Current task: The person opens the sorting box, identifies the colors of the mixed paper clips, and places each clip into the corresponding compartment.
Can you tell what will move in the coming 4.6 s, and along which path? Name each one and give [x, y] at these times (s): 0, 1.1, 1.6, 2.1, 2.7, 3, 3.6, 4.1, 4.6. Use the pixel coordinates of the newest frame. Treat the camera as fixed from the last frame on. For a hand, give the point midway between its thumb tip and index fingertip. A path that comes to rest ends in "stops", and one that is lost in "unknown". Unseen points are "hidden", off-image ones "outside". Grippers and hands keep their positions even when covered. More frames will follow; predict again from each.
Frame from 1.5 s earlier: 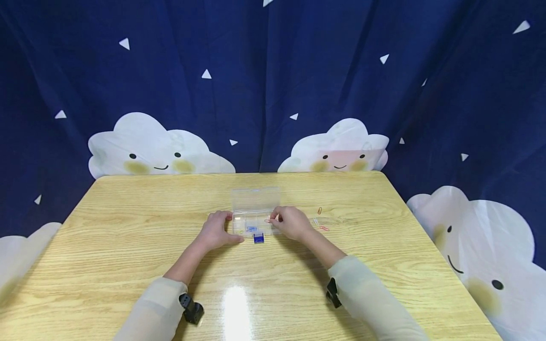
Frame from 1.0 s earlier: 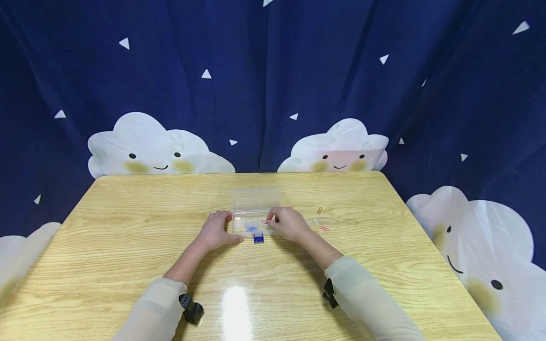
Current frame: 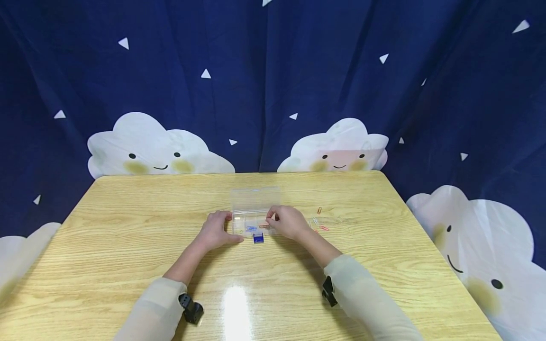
right hand: [270, 220] [305, 214] [317, 213] [323, 212] [321, 212] [322, 213] [322, 212] [321, 212] [315, 214]

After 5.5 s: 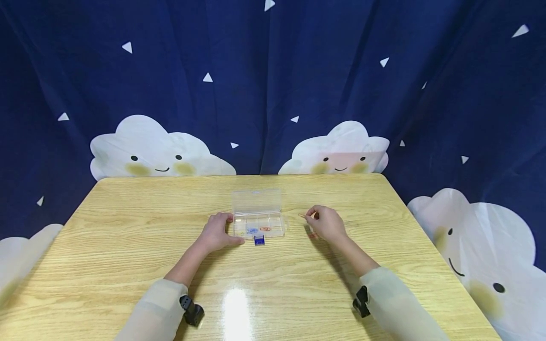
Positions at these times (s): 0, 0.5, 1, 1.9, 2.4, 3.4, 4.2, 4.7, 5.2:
red paper clip: [303, 217] [297, 219] [288, 221] [275, 223] [270, 225] [264, 227] stops
right hand: [308, 217] [302, 219] [293, 222] [281, 224] [276, 227] [268, 227] [273, 223] [290, 218] [305, 219]

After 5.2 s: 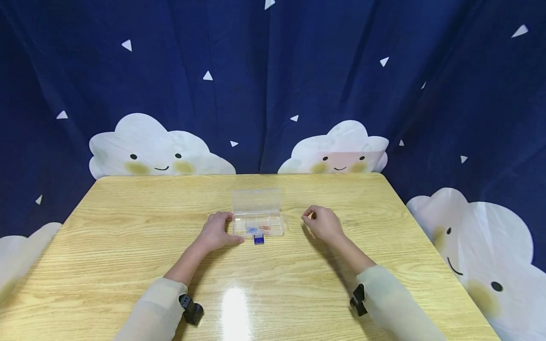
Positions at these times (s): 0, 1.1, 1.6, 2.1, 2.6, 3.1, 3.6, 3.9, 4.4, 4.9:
pink paper clip: hidden [324, 229] [324, 229] [324, 229] [324, 229] [323, 229] [323, 227] [321, 226] [312, 223] [298, 221]
right hand: [305, 218] [329, 226] [330, 228] [330, 229] [329, 230] [328, 231] [328, 228] [325, 225] [316, 223] [302, 222]

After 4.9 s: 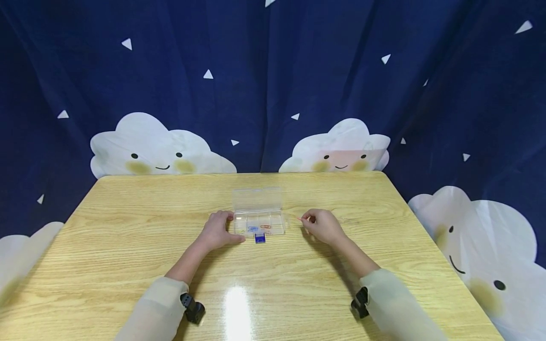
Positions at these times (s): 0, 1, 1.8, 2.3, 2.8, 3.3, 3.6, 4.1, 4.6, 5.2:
pink paper clip: [299, 220] [281, 220] [277, 223] stops
right hand: [304, 221] [284, 222] [282, 223] [281, 222] [290, 218] [299, 218] [305, 220] [313, 223] [319, 228] [319, 233]

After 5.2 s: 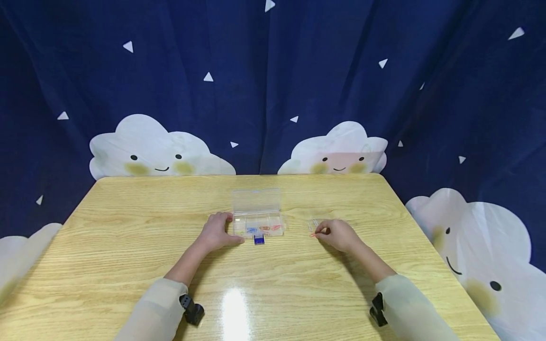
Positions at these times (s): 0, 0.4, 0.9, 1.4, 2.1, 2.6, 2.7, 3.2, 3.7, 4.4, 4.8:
pink paper clip: [313, 235] [312, 234] [303, 227] [283, 223] [276, 226] stops
right hand: [318, 235] [317, 235] [306, 228] [287, 224] [280, 226] [288, 224] [291, 223] [308, 221] [321, 223] stops

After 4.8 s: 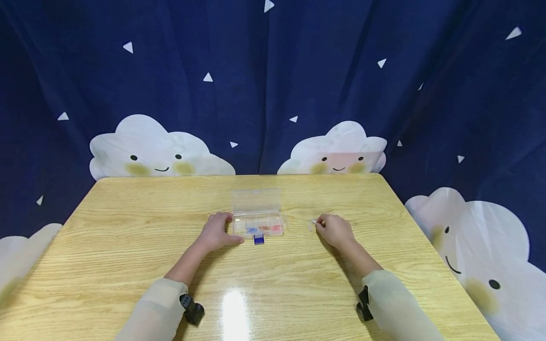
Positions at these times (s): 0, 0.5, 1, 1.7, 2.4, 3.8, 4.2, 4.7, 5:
white paper clip: [313, 222] [308, 220] [300, 218] [288, 214] [280, 215] hidden hidden hidden hidden
right hand: [319, 225] [313, 222] [305, 219] [292, 215] [285, 214] [299, 215] [308, 217] [312, 219] [314, 221]

